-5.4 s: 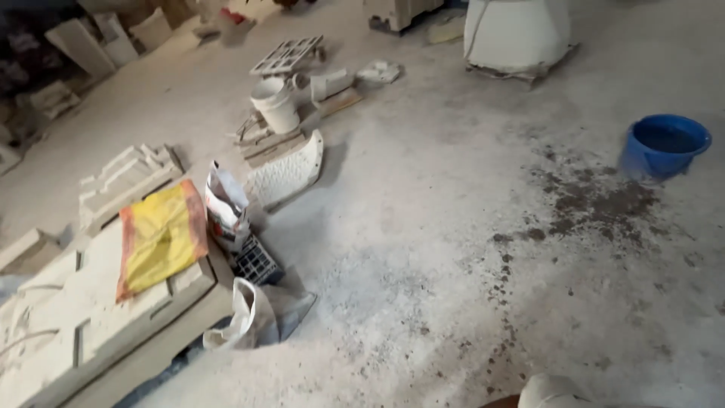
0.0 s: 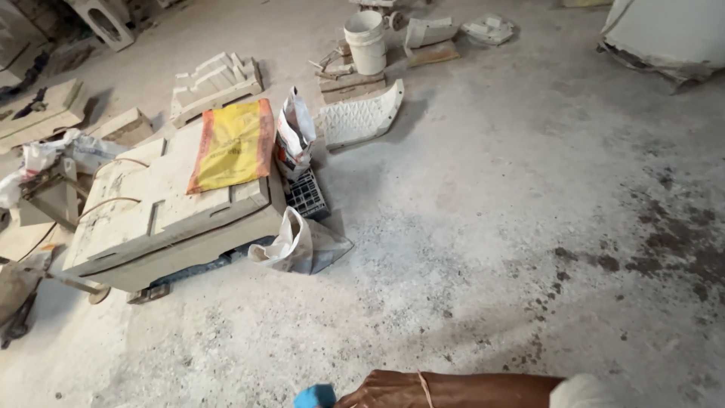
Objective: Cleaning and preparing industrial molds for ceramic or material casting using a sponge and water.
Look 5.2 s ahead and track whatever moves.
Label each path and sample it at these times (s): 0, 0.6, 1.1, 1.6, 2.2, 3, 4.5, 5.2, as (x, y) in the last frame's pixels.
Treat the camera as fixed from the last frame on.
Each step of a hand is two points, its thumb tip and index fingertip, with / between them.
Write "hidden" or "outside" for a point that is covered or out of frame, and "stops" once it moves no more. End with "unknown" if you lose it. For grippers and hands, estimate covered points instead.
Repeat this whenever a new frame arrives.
blue sponge: (315, 398) outside outside outside outside outside outside outside

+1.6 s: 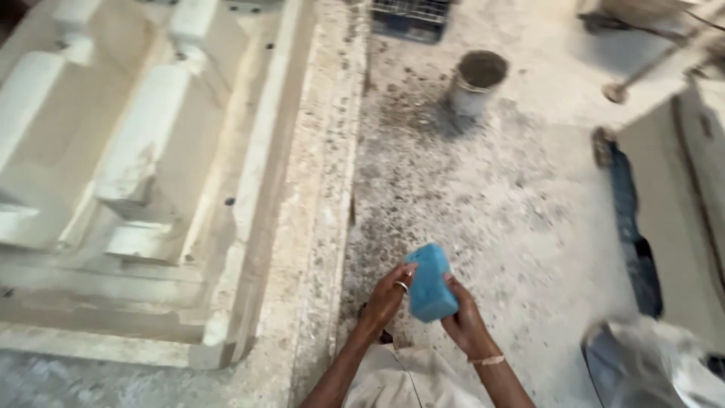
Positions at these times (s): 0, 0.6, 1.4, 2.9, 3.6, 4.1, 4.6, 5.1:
blue sponge: (429, 282) (318, 19) outside (249, 162) (240, 177) (249, 129) (240, 146) (234, 189)
left hand: (405, 273)/(410, 260) (239, 169)/(231, 171) (224, 153)/(217, 163) (337, 280)/(329, 278) (273, 275)/(265, 269) (201, 257)/(173, 296) (207, 250)/(170, 287) (238, 241)/(212, 281)
right hand: (448, 277)/(436, 268) (326, 1)/(319, 24) outside (254, 162)/(247, 161) (243, 162)/(232, 175) (261, 123)/(246, 132) (252, 140)/(238, 152) (232, 184)/(225, 192)

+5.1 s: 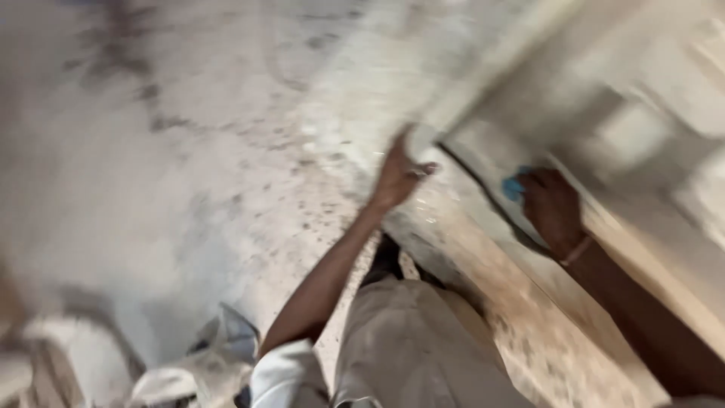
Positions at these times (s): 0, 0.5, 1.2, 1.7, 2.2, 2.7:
blue sponge: (515, 187) (601, 250) (553, 229) (551, 187) (565, 199) (522, 146)
left hand: (438, 167)/(411, 121) (440, 151)/(418, 112) (439, 149)/(426, 96) (434, 152)/(421, 105) (441, 156)/(428, 107) (437, 159)/(424, 112)
right hand: (522, 188)/(518, 175) (605, 263)/(603, 241) (559, 240)/(556, 226) (557, 208)/(552, 185) (561, 215)/(567, 199) (540, 161)/(532, 147)

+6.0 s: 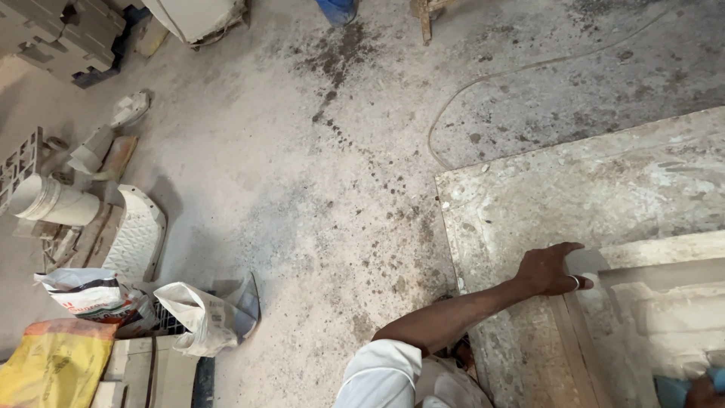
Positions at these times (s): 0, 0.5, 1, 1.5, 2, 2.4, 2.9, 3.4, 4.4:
blue sponge: hidden hidden (681, 371) (685, 364) (666, 310) (666, 369) (674, 392) outside (654, 365)
left hand: (592, 287)/(579, 246) (593, 287)/(581, 244) (594, 283)/(581, 241) (594, 282)/(582, 240) (598, 284)/(588, 242) (594, 276)/(583, 236) (590, 279)/(581, 239) (594, 276)/(585, 236) (608, 278)/(598, 235)

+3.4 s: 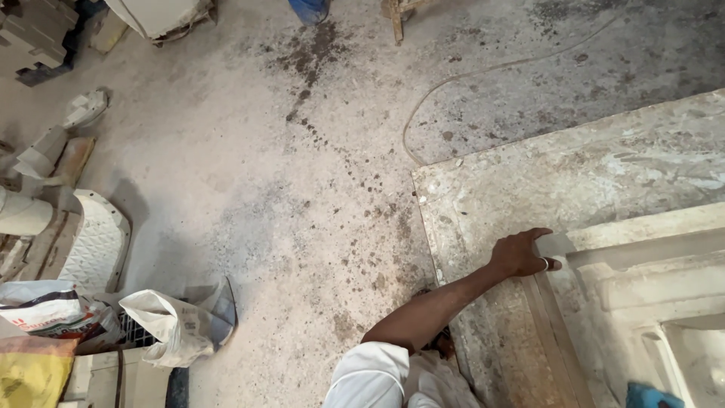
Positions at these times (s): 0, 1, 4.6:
blue sponge: (652, 398) (623, 351) hidden
left hand: (560, 269)/(549, 232) (572, 269)/(561, 231) (405, 163)/(411, 162)
right hand: (679, 398)/(682, 365) (616, 367)/(617, 337) unknown

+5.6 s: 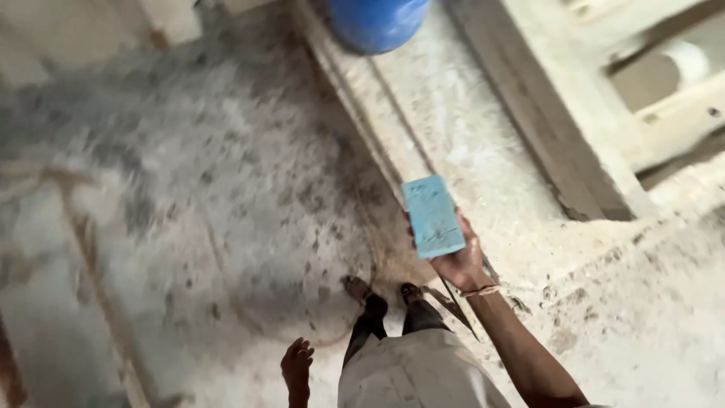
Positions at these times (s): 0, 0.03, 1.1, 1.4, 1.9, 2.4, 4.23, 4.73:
blue sponge: (433, 216) (432, 213) outside outside outside outside outside outside
left hand: (306, 340)/(303, 336) (303, 329)/(300, 325) outside outside outside/(415, 4) outside unknown
right hand: (461, 208)/(425, 200) (461, 203)/(423, 195) outside (392, 52)/(403, 48) outside outside outside outside

